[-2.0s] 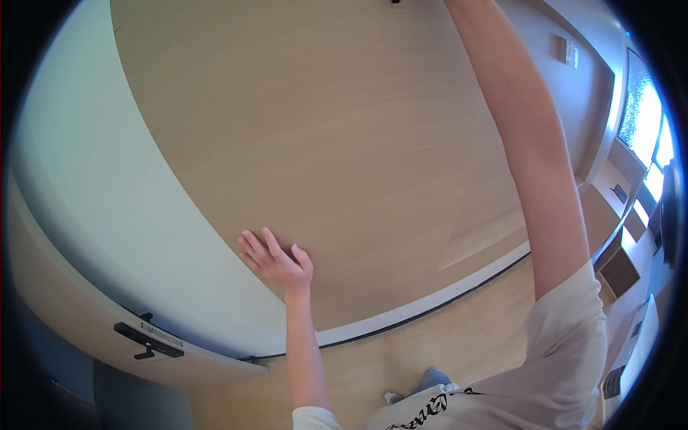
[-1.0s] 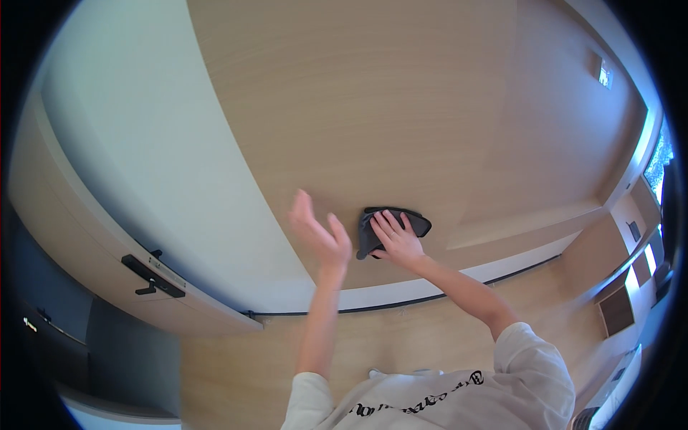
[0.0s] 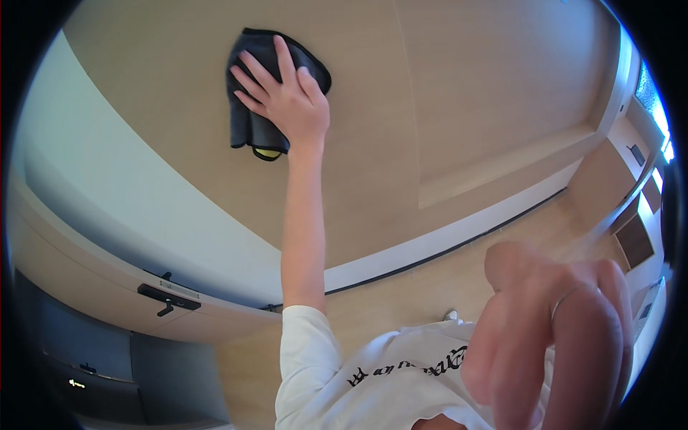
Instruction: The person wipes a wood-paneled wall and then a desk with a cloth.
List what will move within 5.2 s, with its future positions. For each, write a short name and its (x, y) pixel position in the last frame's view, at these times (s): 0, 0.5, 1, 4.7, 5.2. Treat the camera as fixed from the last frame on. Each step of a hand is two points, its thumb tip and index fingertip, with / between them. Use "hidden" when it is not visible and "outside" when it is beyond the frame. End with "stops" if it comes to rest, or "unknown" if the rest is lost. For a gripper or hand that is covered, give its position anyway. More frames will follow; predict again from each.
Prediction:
gray and yellow cloth: (275, 90) (237, 65) (276, 85) (150, 123) (315, 174)
left hand: (302, 70)/(282, 40) (252, 47)/(237, 15) (293, 77)/(270, 44) (167, 3)/outside (341, 173)/(327, 146)
right hand: outside (586, 396)/(573, 402) unknown

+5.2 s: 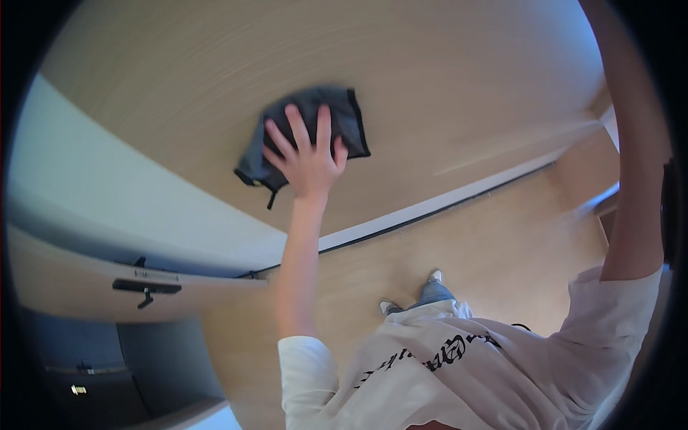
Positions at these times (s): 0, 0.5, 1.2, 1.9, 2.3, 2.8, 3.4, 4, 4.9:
gray and yellow cloth: (303, 138) (331, 136) (551, 189) (583, 195) (595, 210) (612, 206) (619, 159) (614, 163) (591, 124)
left hand: (335, 136)/(320, 103) (368, 128)/(360, 104) (538, 162)/(547, 167) (578, 192)/(577, 182) (589, 200)/(592, 197) (605, 195)/(606, 191) (613, 155)/(612, 149) (613, 168)/(610, 156) (592, 127)/(588, 117)

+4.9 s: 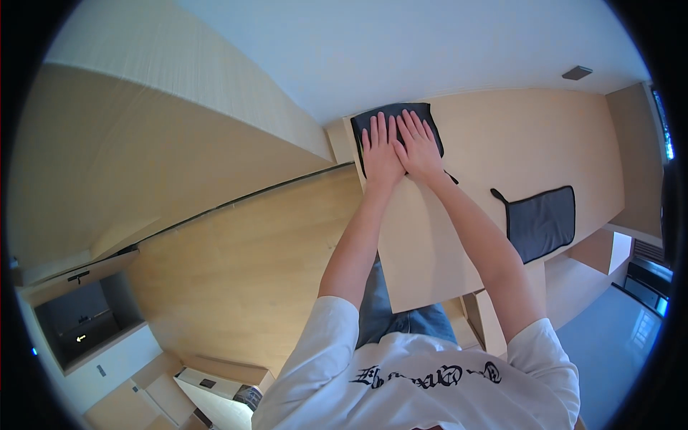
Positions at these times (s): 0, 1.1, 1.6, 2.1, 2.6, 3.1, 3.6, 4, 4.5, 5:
gray and yellow cloth: (396, 138) (427, 264) (392, 167) (400, 174) (432, 259) (402, 183) (389, 131) (417, 197) (450, 245) (439, 159)
left hand: (401, 145)/(390, 118) (429, 273)/(422, 250) (393, 178)/(384, 150) (400, 181)/(393, 154) (434, 267)/(426, 245) (406, 196)/(395, 169) (393, 143)/(381, 116) (419, 205)/(410, 178) (452, 255)/(444, 230) (442, 171)/(433, 143)
right hand: (395, 144)/(400, 118) (429, 276)/(430, 250) (394, 178)/(393, 149) (401, 180)/(401, 156) (436, 272)/(436, 247) (405, 198)/(402, 169) (390, 140)/(389, 115) (420, 207)/(418, 180) (454, 257)/(454, 230) (442, 174)/(440, 144)

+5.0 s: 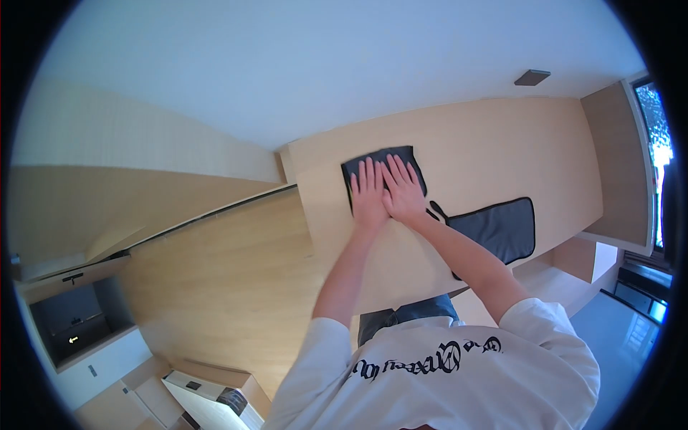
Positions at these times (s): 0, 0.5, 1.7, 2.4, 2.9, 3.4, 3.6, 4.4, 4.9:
gray and yellow cloth: (383, 177) (373, 144) (442, 206) (434, 151) (471, 247) (462, 191) (448, 144) (492, 245) (482, 164)
left hand: (387, 189)/(378, 162) (376, 157)/(367, 131) (459, 208)/(455, 184) (448, 148)/(438, 127) (480, 250)/(480, 229) (416, 230)/(396, 214) (416, 234)/(397, 217) (412, 223)/(395, 207) (412, 232)/(395, 216)
right hand: (386, 192)/(384, 163) (373, 157)/(372, 132) (499, 193)/(502, 173) (442, 165)/(449, 140) (476, 263)/(485, 240) (451, 189)/(473, 170) (436, 141)/(458, 123) (483, 250)/(505, 231) (469, 157)/(492, 141)

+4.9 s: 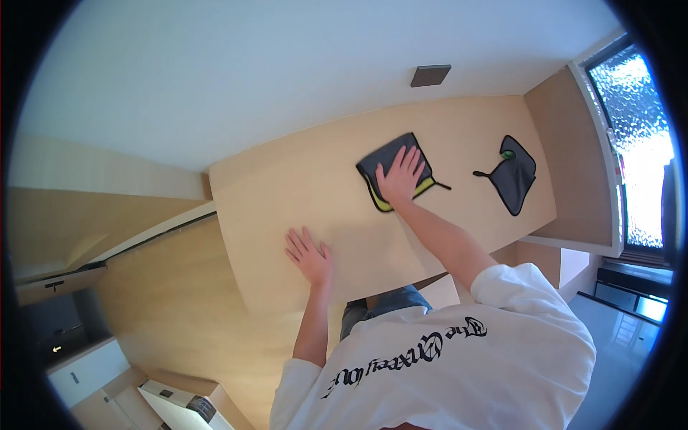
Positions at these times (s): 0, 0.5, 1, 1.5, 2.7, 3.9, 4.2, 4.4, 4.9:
gray and yellow cloth: (396, 172) (388, 132) (419, 216) (430, 210) (487, 179) (458, 168) (488, 230) (493, 196) (470, 118)
gray and green cloth: (513, 175) (513, 175) (513, 175) (513, 175) (523, 177) (536, 193) stops
left hand: (322, 243)/(303, 228) (322, 246)/(303, 231) (322, 238)/(303, 223) (322, 240)/(303, 225) (308, 250)/(293, 232) (327, 229)/(303, 229) stops
right hand: (380, 166)/(406, 148) (372, 120)/(399, 108) (407, 213)/(423, 193) (419, 202)/(444, 189) (484, 171)/(499, 156) (447, 165)/(461, 146) (478, 233)/(493, 211) (484, 192)/(502, 177) (461, 106)/(481, 102)

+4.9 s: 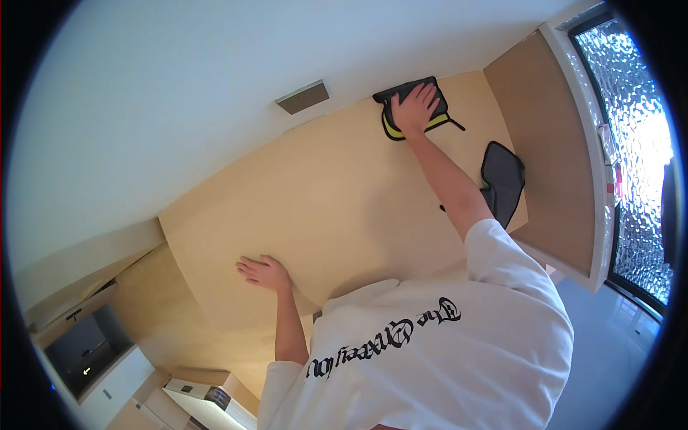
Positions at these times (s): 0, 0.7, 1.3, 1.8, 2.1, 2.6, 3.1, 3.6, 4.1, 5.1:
gray and yellow cloth: (412, 107) (454, 221) (413, 104) (424, 254) (408, 224) (362, 125) (382, 265) (361, 206) (336, 136) (322, 222)
left hand: (261, 257)/(241, 259) (268, 253)/(248, 255) (272, 250)/(251, 251) (274, 249)/(252, 250) (276, 249)/(254, 250) (276, 247)/(254, 247) (297, 247)/(279, 231) (301, 253)/(282, 235) (301, 251)/(281, 235) (290, 268)/(281, 249)
right hand: (399, 96)/(426, 85) (446, 219)/(467, 198) (400, 88)/(427, 81) (413, 257)/(428, 233) (396, 231)/(404, 200) (348, 114)/(373, 98) (371, 261)/(390, 243) (348, 206)/(358, 178) (321, 127)/(347, 111) (309, 216)/(329, 196)

